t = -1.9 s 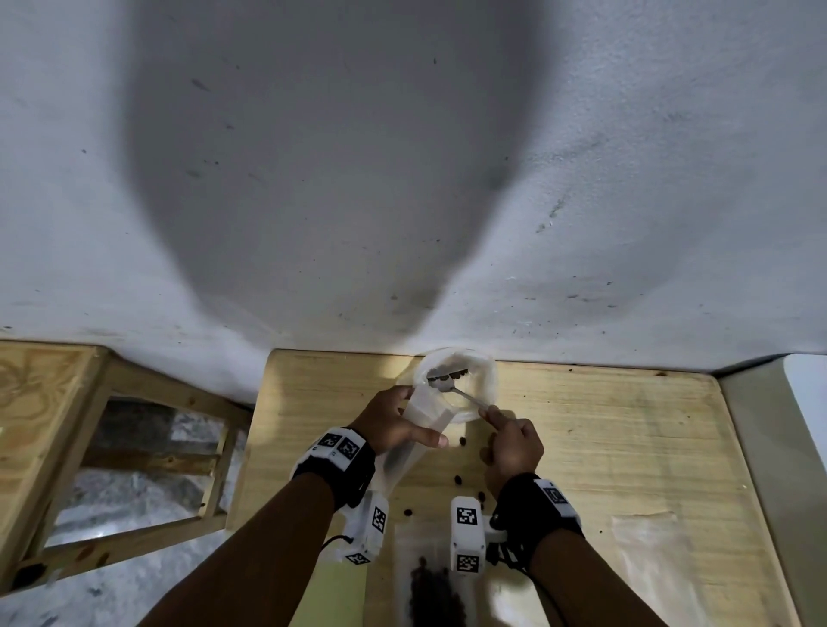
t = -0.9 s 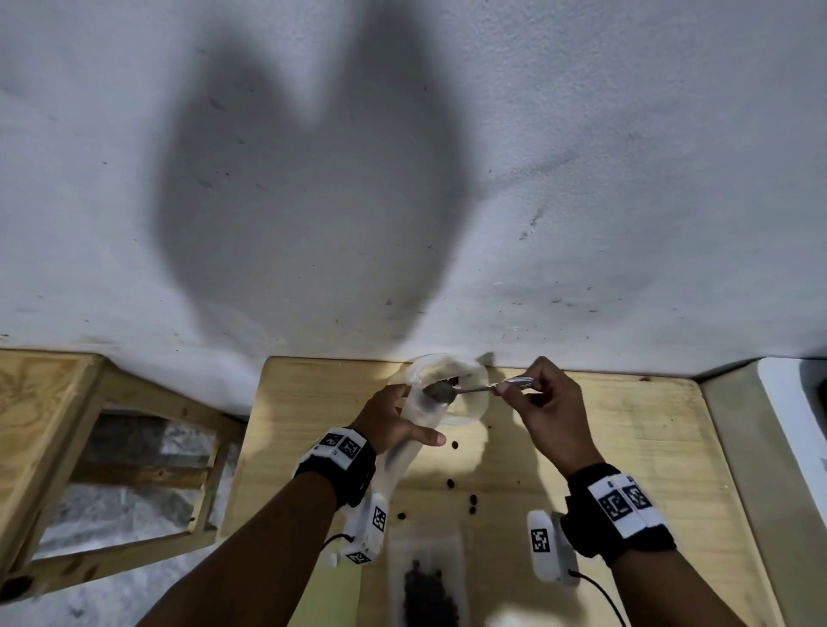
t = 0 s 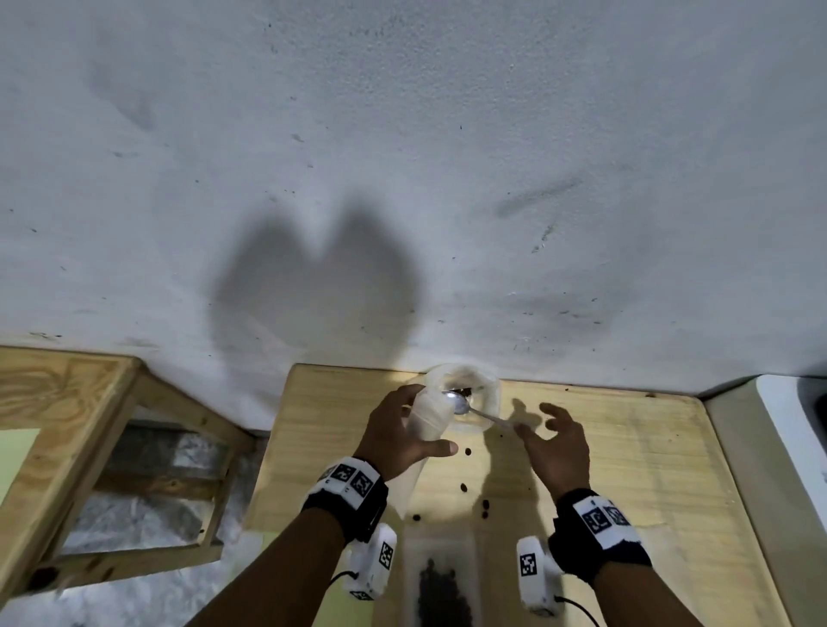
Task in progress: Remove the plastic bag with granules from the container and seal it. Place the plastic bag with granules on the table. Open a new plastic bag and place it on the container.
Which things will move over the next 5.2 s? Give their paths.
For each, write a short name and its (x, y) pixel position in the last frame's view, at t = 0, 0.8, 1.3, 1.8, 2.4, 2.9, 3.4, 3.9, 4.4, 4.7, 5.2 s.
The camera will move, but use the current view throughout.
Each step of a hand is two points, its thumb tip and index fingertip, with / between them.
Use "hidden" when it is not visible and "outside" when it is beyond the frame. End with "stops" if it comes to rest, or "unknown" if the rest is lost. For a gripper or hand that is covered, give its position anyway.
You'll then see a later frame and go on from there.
clear plastic zip bag: (416, 450) (445, 444) (445, 438) (442, 439) (435, 528) (428, 607) (438, 600) stops
clear plastic zip bag: (662, 566) (662, 566) (662, 566) (662, 566) (662, 566) (662, 566) (662, 566) (657, 587) (672, 587) (612, 541) (468, 527)
left hand: (457, 449)/(427, 391) (432, 378)/(420, 401) (428, 380)/(433, 403) (416, 375)/(434, 390) (406, 525)/(418, 509) (408, 591)/(406, 588) (601, 568)/(591, 573) (658, 585)/(652, 577) (650, 565)/(678, 567) (587, 511)/(614, 513) (487, 484)/(462, 502)
right hand: (514, 422)/(532, 407) (458, 392)/(471, 392) (459, 384)/(479, 400) (479, 386)/(489, 402) (463, 535)/(454, 500) (441, 620)/(447, 566) (646, 606)/(666, 574) (668, 618)/(689, 598) (698, 594)/(709, 579) (655, 542)/(679, 529) (488, 531)/(491, 512)

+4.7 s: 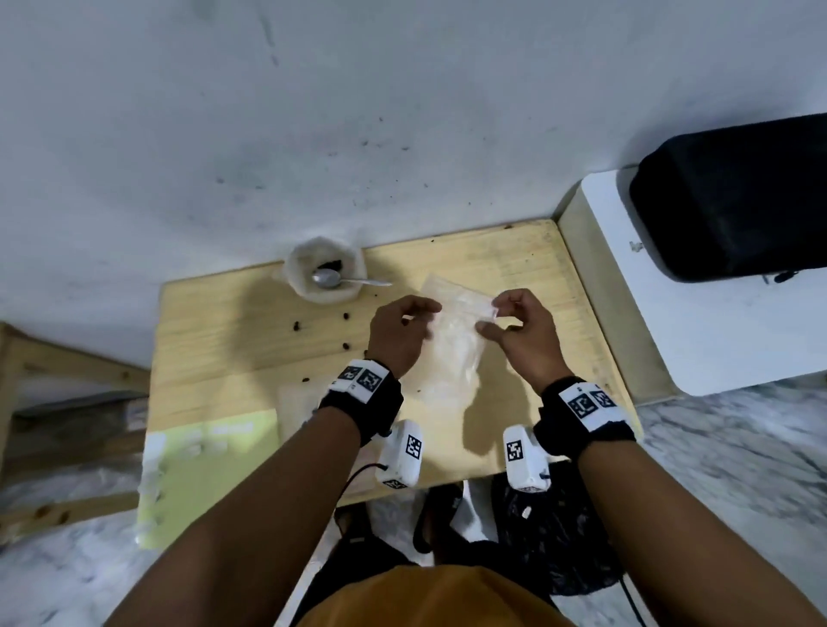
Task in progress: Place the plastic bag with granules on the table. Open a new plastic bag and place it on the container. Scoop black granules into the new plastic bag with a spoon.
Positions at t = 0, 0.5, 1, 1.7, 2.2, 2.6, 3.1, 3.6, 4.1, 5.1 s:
metal spoon: (351, 281) (351, 281) (351, 281) (351, 281) (351, 281) (351, 281) (362, 282) (367, 253) (356, 266) (374, 263)
clear plastic zip bag: (451, 340) (290, 356) (243, 323) (276, 280) (299, 275) (296, 302) (285, 302) (289, 303) (286, 301) (277, 294)
left hand: (423, 321)/(440, 313) (299, 307)/(285, 330) (239, 307)/(238, 324) (310, 329)/(259, 239) (319, 319)/(294, 242) (307, 325)/(299, 279) (309, 295)/(294, 268) (309, 283)/(302, 273) (302, 285)/(299, 274) (290, 287)/(298, 272)
right hand: (479, 327)/(492, 309) (309, 345)/(306, 328) (250, 314)/(248, 315) (306, 279)/(305, 267) (293, 283)/(304, 271) (324, 293)/(307, 291) (361, 282)/(388, 284) (370, 252)/(377, 256) (361, 257)/(368, 264) (394, 261)/(400, 262)

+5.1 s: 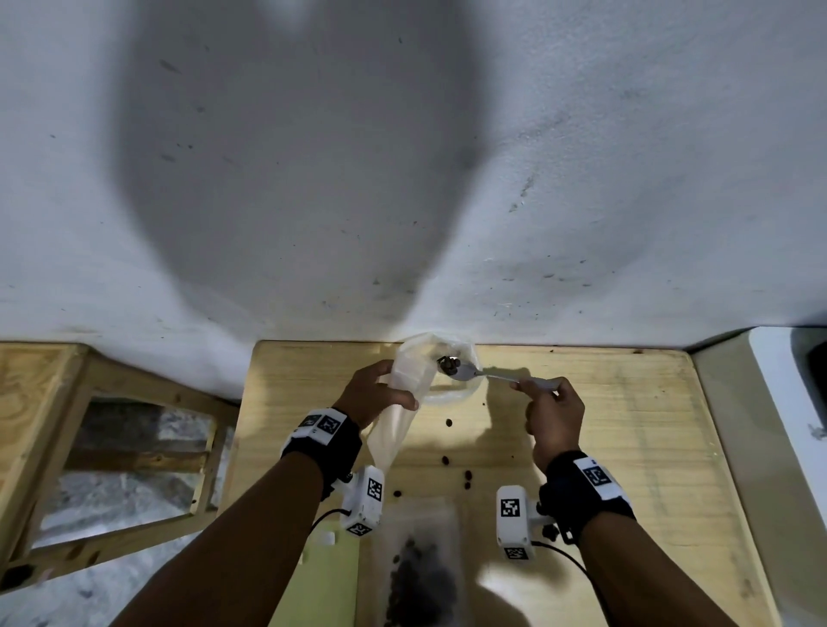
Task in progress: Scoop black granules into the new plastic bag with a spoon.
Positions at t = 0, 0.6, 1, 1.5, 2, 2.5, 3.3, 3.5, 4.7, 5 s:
metal spoon: (498, 378) (496, 354) (495, 374) (486, 374) (478, 375) (473, 381) (487, 377) (481, 375) (472, 384) (464, 386)
clear plastic zip bag: (399, 407) (406, 414) (405, 405) (406, 402) (406, 405) (404, 406) (408, 406) (410, 408) (407, 423) (408, 426)
left hand: (419, 406)/(415, 374) (427, 408)/(420, 375) (415, 400)/(415, 381) (413, 396)/(415, 378) (412, 396)/(415, 380) (411, 399)/(415, 382) (418, 397)/(418, 376) (418, 402)/(422, 384) (424, 424)/(423, 389) (428, 427)/(426, 390)
right hand: (524, 384)/(536, 392) (521, 353)/(542, 367) (501, 373)/(511, 382) (501, 373)/(509, 386) (492, 380)/(501, 394) (479, 387)/(493, 398) (508, 379)/(511, 398) (494, 379)/(505, 400) (488, 393)/(502, 409) (478, 398)/(494, 415)

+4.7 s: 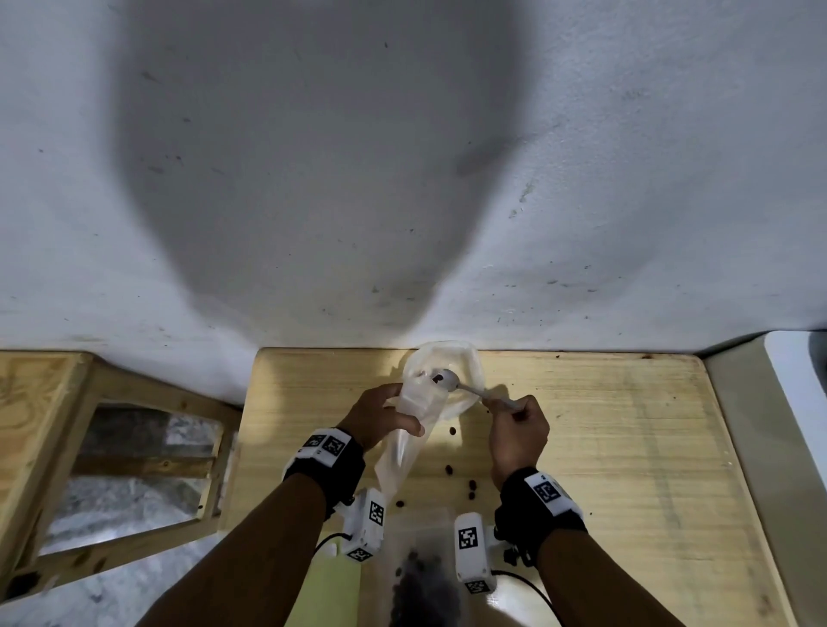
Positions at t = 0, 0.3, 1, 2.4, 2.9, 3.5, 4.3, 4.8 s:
metal spoon: (476, 392) (467, 395) (488, 390) (502, 384) (476, 395) (494, 388) (481, 355) (478, 373)
clear plastic zip bag: (408, 433) (410, 436) (394, 417) (405, 433) (403, 434) (398, 429) (408, 433) (407, 433)
left hand: (426, 434)/(426, 397) (429, 438)/(428, 398) (402, 420)/(409, 395) (422, 440)/(415, 387) (421, 438)/(415, 388) (415, 432)/(409, 384) (432, 431)/(414, 381) (433, 434)/(413, 382)
right hand: (492, 401)/(506, 417) (482, 406)/(498, 424) (505, 398)/(516, 411) (520, 389)/(535, 407) (486, 401)/(506, 425) (518, 401)/(529, 411) (504, 345)/(521, 347) (493, 376)/(497, 377)

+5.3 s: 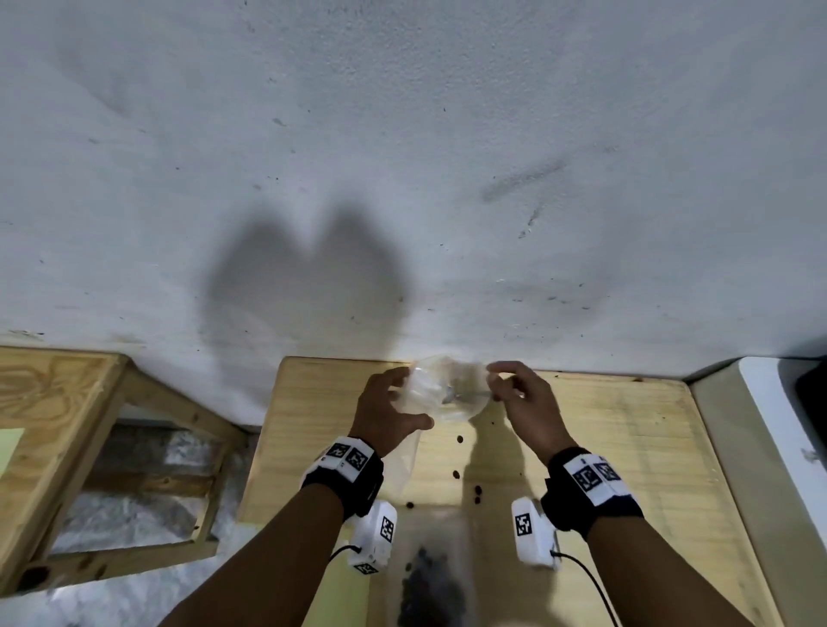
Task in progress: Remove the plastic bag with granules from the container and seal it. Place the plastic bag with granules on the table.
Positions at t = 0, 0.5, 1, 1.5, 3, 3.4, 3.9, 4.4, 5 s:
clear plastic zip bag: (410, 427) (438, 423) (429, 435) (427, 439) outside (216, 577) (190, 538) (191, 537) (194, 565)
small white label: hidden hidden hidden hidden hidden hidden hidden (275, 532) (200, 530)
left hand: (431, 423)/(409, 376) (423, 365)/(409, 384) (429, 380)/(427, 387) (408, 369)/(423, 386) outside/(308, 613) (214, 582)/(225, 553) (192, 545)/(201, 515) (196, 526)/(201, 509) (203, 561)/(215, 504)
right hand: (492, 376)/(489, 370) (464, 370)/(473, 343) (442, 386)/(474, 404) (455, 387)/(491, 410) outside/(327, 602) (304, 561)/(294, 544) (281, 536)/(293, 529) (294, 524)/(299, 528) (226, 514)/(233, 525)

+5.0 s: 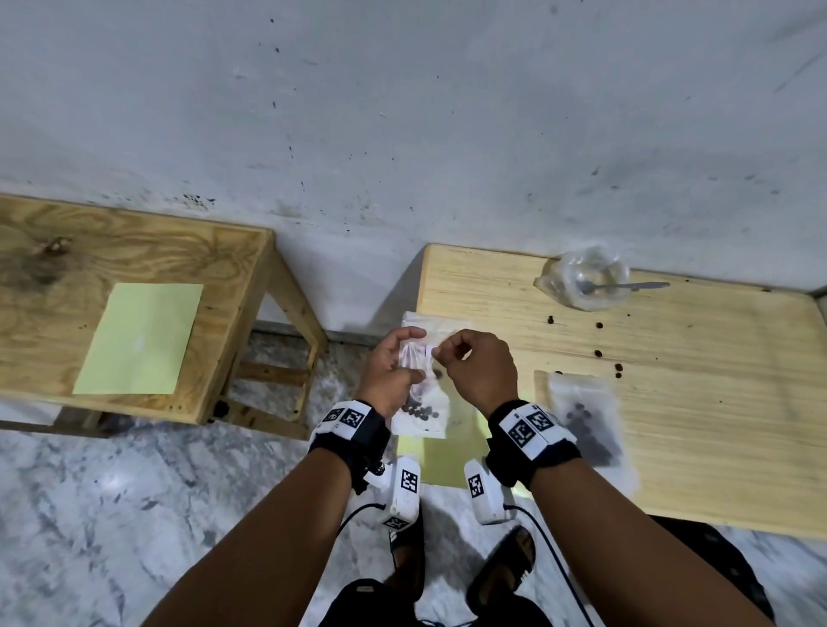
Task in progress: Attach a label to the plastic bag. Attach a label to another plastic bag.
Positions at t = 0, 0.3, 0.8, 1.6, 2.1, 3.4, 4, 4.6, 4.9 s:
clear plastic zip bag: (588, 428) (588, 428) (588, 428) (588, 428) (588, 428) (599, 433) (587, 430) (436, 387) (408, 382)
clear plastic zip bag: (428, 376) (430, 384) (433, 392) (446, 386) (573, 396) (775, 451) stops
small white label: (430, 350) (428, 360) (432, 365) (447, 357) (575, 369) (774, 428) stops
left hand: (416, 383)/(424, 339) (424, 353)/(420, 344) (427, 370)/(424, 348) (441, 360)/(433, 339) (548, 399)/(554, 385) (593, 409)/(594, 404) (569, 435)/(570, 429) (438, 394)/(441, 383) (407, 389)/(410, 378)
right hand: (437, 347)/(444, 356) (432, 354)/(469, 343) (437, 367)/(467, 355) (463, 365)/(481, 363) (596, 414)/(597, 393) (625, 445)/(633, 430) (620, 440)/(631, 435) (508, 398)/(502, 391) (481, 399)/(489, 398)

